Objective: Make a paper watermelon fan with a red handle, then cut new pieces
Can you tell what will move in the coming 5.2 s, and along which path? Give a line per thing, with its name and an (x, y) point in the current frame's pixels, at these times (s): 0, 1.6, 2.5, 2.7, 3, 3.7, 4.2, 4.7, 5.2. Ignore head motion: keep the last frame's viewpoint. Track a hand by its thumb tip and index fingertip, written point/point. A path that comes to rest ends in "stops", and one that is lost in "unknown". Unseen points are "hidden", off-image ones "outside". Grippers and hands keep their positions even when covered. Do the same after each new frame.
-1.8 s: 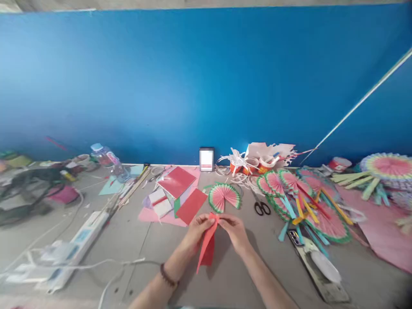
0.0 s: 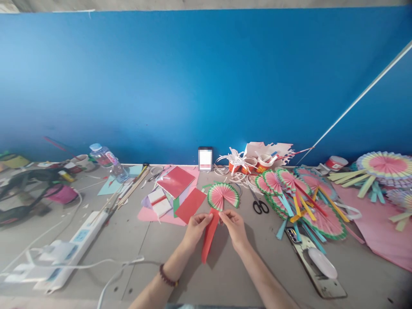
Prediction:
folded red paper strip: (210, 235) (210, 234) (213, 233) (216, 231) (216, 232) (218, 223) stops
left hand: (213, 214)/(216, 223) (217, 224)/(218, 232) (218, 220)/(220, 229) stops
right hand: (220, 213)/(221, 219) (221, 211)/(221, 217) (216, 215)/(211, 218) (216, 214)/(213, 217) (218, 213)/(215, 213) (219, 213)/(216, 216) (220, 212)/(221, 221) (220, 213)/(218, 221) (214, 217)/(214, 222)

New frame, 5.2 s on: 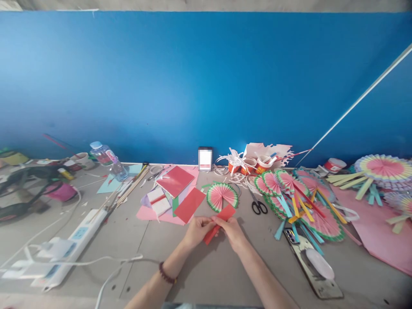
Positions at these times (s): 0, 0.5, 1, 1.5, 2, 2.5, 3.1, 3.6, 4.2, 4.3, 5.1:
folded red paper strip: (220, 222) (223, 219) (222, 220) (223, 218) (224, 217) (227, 215) (228, 214) (227, 215) (226, 216) (227, 216) (233, 216)
left hand: (218, 220)/(219, 228) (217, 218)/(220, 228) (217, 219)/(220, 228) (218, 221)/(219, 230) (217, 220)/(219, 229) (217, 219)/(220, 228) (212, 215)/(212, 218) (214, 216)/(216, 225) (213, 215)/(214, 226) (213, 216)/(214, 227) (214, 216)/(216, 218)
right hand: (213, 216)/(213, 222) (219, 212)/(221, 219) (218, 212)/(220, 219) (218, 213)/(219, 221) (216, 215)/(214, 219) (217, 213)/(218, 218) (224, 209)/(224, 211) (222, 210)/(222, 213) (220, 212)/(220, 213) (217, 215)/(216, 216) (217, 214)/(216, 213)

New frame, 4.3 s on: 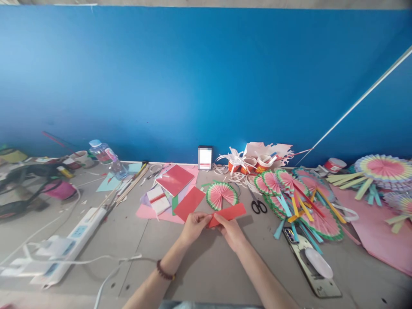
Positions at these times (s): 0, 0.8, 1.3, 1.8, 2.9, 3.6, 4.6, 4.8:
folded red paper strip: (227, 215) (233, 215) (230, 215) (230, 214) (222, 216) (222, 214) (214, 233) (213, 232)
left hand: (213, 215)/(214, 226) (214, 215)/(215, 217) (211, 215)/(212, 219) (214, 216)/(215, 217) (212, 213)/(213, 218) (208, 211)/(210, 202) (204, 219)/(211, 216) (206, 221)/(213, 215)
right hand: (217, 214)/(216, 215) (216, 213)/(216, 212) (215, 214)/(216, 214) (217, 214)/(218, 213) (232, 204)/(231, 206) (233, 203)/(231, 204) (217, 225)/(209, 221) (216, 224)/(209, 217)

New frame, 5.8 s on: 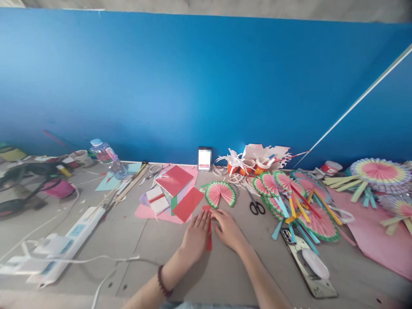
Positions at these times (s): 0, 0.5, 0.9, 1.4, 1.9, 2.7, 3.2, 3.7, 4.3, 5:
left hand: (205, 229)/(212, 215) (214, 240)/(217, 221) (220, 258)/(215, 227) (217, 260)/(214, 231) stops
right hand: (218, 226)/(210, 220) (220, 224)/(210, 216) (216, 224)/(208, 213) (211, 221)/(209, 215) (210, 217)/(210, 219) (211, 208)/(211, 212) (210, 220)/(211, 223) (210, 216)/(212, 220) (212, 209)/(212, 213) (211, 221)/(212, 223)

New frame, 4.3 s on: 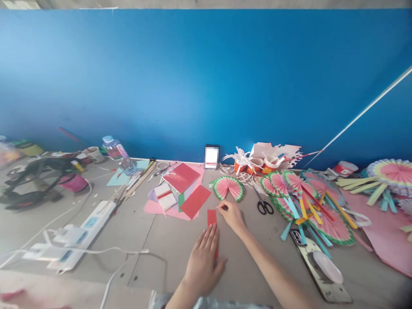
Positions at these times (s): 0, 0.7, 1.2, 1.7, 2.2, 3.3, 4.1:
folded red paper strip: (213, 229) (213, 229) (213, 230) (212, 227) (218, 231) (221, 231) (222, 232)
left hand: (222, 258)/(221, 230) (222, 257)/(221, 229) (222, 258)/(221, 230) (218, 252)/(217, 229) (214, 247)/(214, 227) (213, 252)/(221, 239) (213, 253)/(222, 243)
right hand: (218, 206)/(219, 211) (218, 218)/(218, 221) (218, 206)/(219, 211) (223, 223)/(214, 220) (229, 265)/(218, 251) (217, 227)/(219, 230) (220, 222)/(221, 225)

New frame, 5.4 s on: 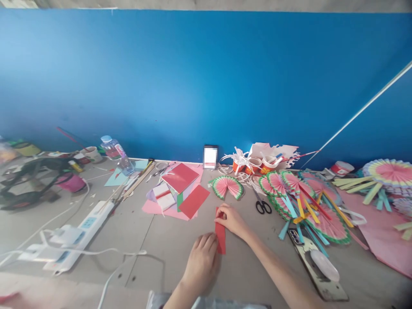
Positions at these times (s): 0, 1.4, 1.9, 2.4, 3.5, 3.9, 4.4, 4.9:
left hand: (212, 252)/(221, 243) (216, 246)/(222, 238) (216, 247)/(222, 238) (216, 248)/(222, 238) (214, 225)/(216, 221) (213, 219)/(215, 218) (212, 222)/(214, 227) (209, 241)/(214, 245)
right hand: (216, 219)/(218, 219) (216, 210)/(218, 211) (217, 204)/(219, 206) (216, 215)/(219, 217) (218, 207)/(218, 210) stops

